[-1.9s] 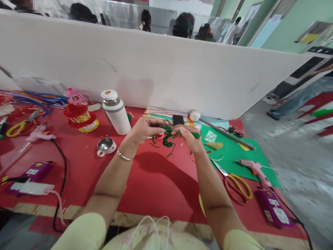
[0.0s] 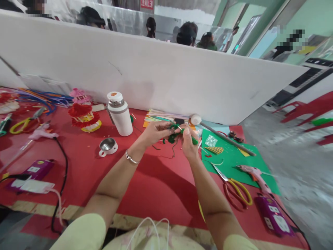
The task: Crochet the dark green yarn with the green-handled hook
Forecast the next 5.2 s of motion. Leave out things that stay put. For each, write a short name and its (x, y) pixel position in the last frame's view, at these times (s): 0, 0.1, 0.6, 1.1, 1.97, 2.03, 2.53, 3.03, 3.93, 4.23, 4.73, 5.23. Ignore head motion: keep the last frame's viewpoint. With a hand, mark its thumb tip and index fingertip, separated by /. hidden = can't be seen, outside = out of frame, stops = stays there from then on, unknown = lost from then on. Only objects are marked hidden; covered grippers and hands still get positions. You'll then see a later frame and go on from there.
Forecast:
dark green yarn crochet piece: (173, 135) (175, 133) (171, 135) (169, 129) (170, 128) (171, 127) (166, 131) (166, 134) (161, 137) (157, 139) (159, 141) (168, 136)
green-handled crochet hook: (190, 138) (193, 137) (189, 141) (189, 138) (181, 130) (181, 129) (181, 130) (186, 134) (185, 139) (185, 140) (189, 138) (185, 140)
left hand: (176, 131)/(177, 129) (176, 132)/(177, 123) (174, 128)/(172, 116) (174, 131)/(171, 115) (170, 128)/(169, 112) (170, 128)/(169, 112) (167, 127)/(170, 116) (168, 128)/(170, 117) (166, 128)/(168, 116) (164, 129)/(168, 118) (167, 133)/(173, 122) (174, 126)/(171, 117)
right hand: (186, 129)/(175, 133) (189, 128)/(176, 133) (182, 132)/(174, 134) (181, 129)/(174, 136) (184, 122)/(179, 128) (184, 122)/(180, 129) (188, 124)/(174, 127) (186, 130)/(173, 134) unknown

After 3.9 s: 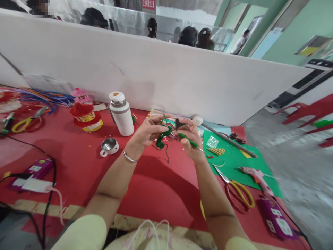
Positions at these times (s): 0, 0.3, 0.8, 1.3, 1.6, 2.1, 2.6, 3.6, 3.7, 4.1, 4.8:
dark green yarn crochet piece: (163, 138) (159, 140) (161, 142) (170, 136) (165, 139) (161, 138) (163, 141) (160, 143) (161, 143) (176, 132) (177, 135)
green-handled crochet hook: (188, 140) (187, 141) (192, 139) (187, 141) (189, 140) (193, 142) (195, 144) (197, 146) (194, 143) (196, 137) (191, 140)
left hand: (169, 129)/(171, 117) (166, 130)/(171, 118) (170, 134)/(175, 123) (176, 126)/(173, 118) (171, 129)/(173, 122) (168, 128)/(171, 123) (172, 131)/(174, 122) (169, 134)/(171, 129) (171, 134)/(172, 130) (177, 128)/(177, 128) (174, 130)/(175, 115)

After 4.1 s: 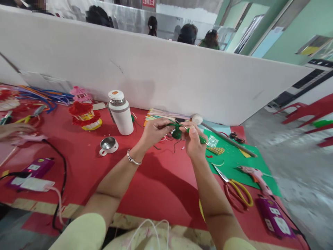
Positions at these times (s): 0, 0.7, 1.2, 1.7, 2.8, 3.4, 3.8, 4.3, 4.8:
dark green yarn crochet piece: (176, 131) (176, 134) (174, 135) (170, 132) (169, 132) (172, 136) (171, 138) (172, 135) (166, 140)
green-handled crochet hook: (196, 136) (191, 140) (193, 139) (193, 139) (187, 145) (189, 144) (190, 144) (183, 142) (189, 142)
left hand: (176, 127)/(176, 127) (174, 130)/(174, 114) (171, 130)/(173, 118) (168, 130)/(170, 129) (168, 132)/(167, 129) (174, 129)/(175, 122) (178, 130)/(177, 124) (179, 127)/(176, 126) (170, 129)/(171, 127)
right hand: (190, 127)/(179, 129) (183, 128)/(175, 129) (185, 128)/(176, 131) (182, 131)/(176, 136) (177, 139)/(170, 138) (182, 136)/(173, 135) (184, 134)/(175, 137) (179, 134)/(175, 133) (179, 137)/(173, 134)

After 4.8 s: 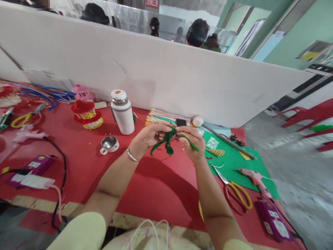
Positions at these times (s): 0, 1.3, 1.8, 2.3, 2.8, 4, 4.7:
dark green yarn crochet piece: (168, 140) (164, 153) (172, 134) (173, 134) (171, 133) (171, 133) (175, 141)
green-handled crochet hook: (190, 143) (193, 143) (193, 139) (184, 123) (181, 119) (180, 119) (194, 137)
left hand: (172, 130)/(173, 128) (173, 144)/(173, 142) (176, 129)/(174, 129) (171, 118)/(164, 123) (171, 117)/(163, 124) (170, 118)/(166, 123) (179, 128)/(173, 133)
right hand: (180, 138)/(175, 134) (188, 138)/(181, 146) (186, 128)/(177, 136) (178, 138)/(177, 137) (174, 136)/(172, 127) (174, 135)/(173, 132) (182, 129)/(180, 138)

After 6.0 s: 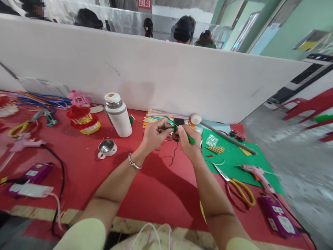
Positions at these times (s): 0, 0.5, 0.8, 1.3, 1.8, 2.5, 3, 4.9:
dark green yarn crochet piece: (173, 132) (171, 133) (169, 133) (170, 143) (171, 144) (165, 131) (171, 139) (167, 137)
green-handled crochet hook: (188, 138) (188, 139) (191, 134) (190, 135) (192, 137) (177, 144) (193, 143) (188, 140)
left hand: (174, 130)/(174, 117) (172, 127)/(171, 118) (168, 127)/(168, 119) (169, 133)/(171, 125) (168, 134)/(172, 126) (168, 128)/(168, 119) (166, 134)/(165, 133) (169, 131)/(170, 125)
right hand: (180, 127)/(176, 136) (181, 128)/(174, 132) (184, 128)/(177, 133) (183, 131)/(176, 136) (180, 134)/(176, 141) (170, 136)/(167, 133) (178, 140)/(172, 143) (179, 140)/(172, 135)

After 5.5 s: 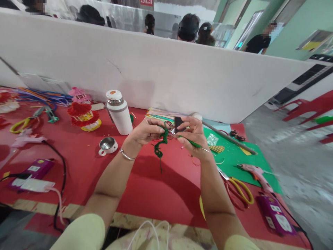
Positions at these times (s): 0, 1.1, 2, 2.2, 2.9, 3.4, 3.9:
dark green yarn crochet piece: (161, 143) (165, 143) (173, 131) (170, 135) (173, 130) (173, 130) (168, 137)
green-handled crochet hook: (193, 143) (194, 137) (195, 133) (193, 133) (191, 138) (186, 139) (186, 137)
left hand: (165, 132)/(167, 128) (168, 136)/(170, 132) (178, 129)/(177, 117) (177, 130)/(177, 115) (177, 126)/(173, 111) (176, 125)/(173, 114) (173, 128)/(174, 118)
right hand: (178, 140)/(173, 138) (185, 134)/(179, 141) (191, 124)/(180, 130) (189, 125)/(179, 129) (184, 126)/(175, 134) (181, 132)/(172, 134) (177, 139)/(174, 132)

